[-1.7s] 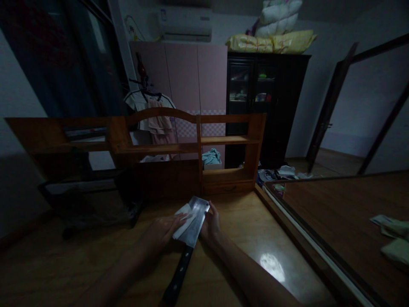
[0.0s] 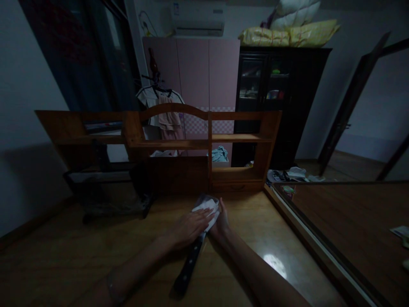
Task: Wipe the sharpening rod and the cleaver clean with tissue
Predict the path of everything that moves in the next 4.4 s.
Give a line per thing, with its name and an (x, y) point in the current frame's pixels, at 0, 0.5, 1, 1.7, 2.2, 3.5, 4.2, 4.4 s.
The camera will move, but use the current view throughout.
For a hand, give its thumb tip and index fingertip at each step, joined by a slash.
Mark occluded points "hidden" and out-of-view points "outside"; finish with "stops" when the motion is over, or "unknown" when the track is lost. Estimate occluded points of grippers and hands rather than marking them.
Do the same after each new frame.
white tissue: (207, 213) (197, 209) (206, 226) (198, 215) (196, 222) (202, 228) (193, 221) (199, 214)
left hand: (206, 225)/(217, 214) (197, 218)/(205, 207) (205, 243)/(218, 228) (194, 230)/(206, 218) (190, 236)/(203, 223) (196, 242)/(212, 232) (184, 230)/(198, 223) (196, 222)/(207, 215)

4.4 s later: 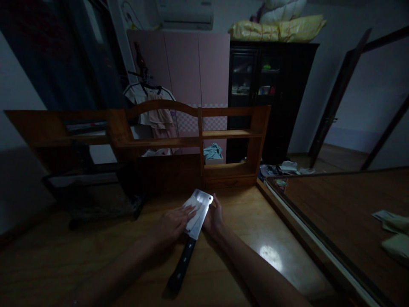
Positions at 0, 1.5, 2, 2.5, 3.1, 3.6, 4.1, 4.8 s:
white tissue: (192, 212) (202, 192) (202, 197) (194, 210) (195, 209) (189, 207) (197, 212) (190, 210)
left hand: (189, 220)/(200, 213) (202, 198)/(208, 192) (202, 204)/(209, 197) (192, 220)/(204, 213) (196, 219)/(206, 210) (184, 216)/(193, 205) (196, 223)/(206, 212) (186, 219)/(196, 209)

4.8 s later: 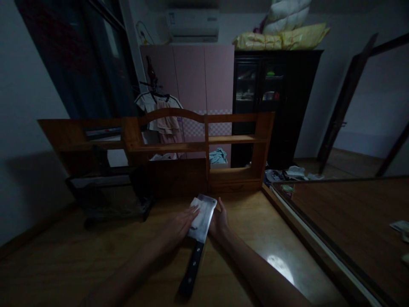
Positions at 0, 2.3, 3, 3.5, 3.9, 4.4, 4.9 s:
white tissue: (196, 212) (196, 203) (198, 210) (196, 215) (205, 216) (199, 213) (203, 227)
left hand: (192, 222)/(202, 212) (193, 211)/(201, 201) (194, 219)/(204, 211) (193, 225)/(204, 216) (206, 226)/(215, 217) (198, 221)/(208, 214) (202, 230)/(211, 226)

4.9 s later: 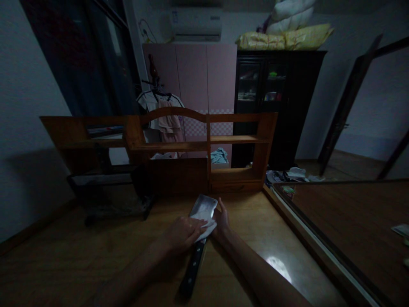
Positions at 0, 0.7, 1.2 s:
white tissue: (204, 227) (200, 214) (192, 215)
left hand: (203, 230)/(212, 226) (199, 223)/(209, 215) (187, 219)/(197, 212)

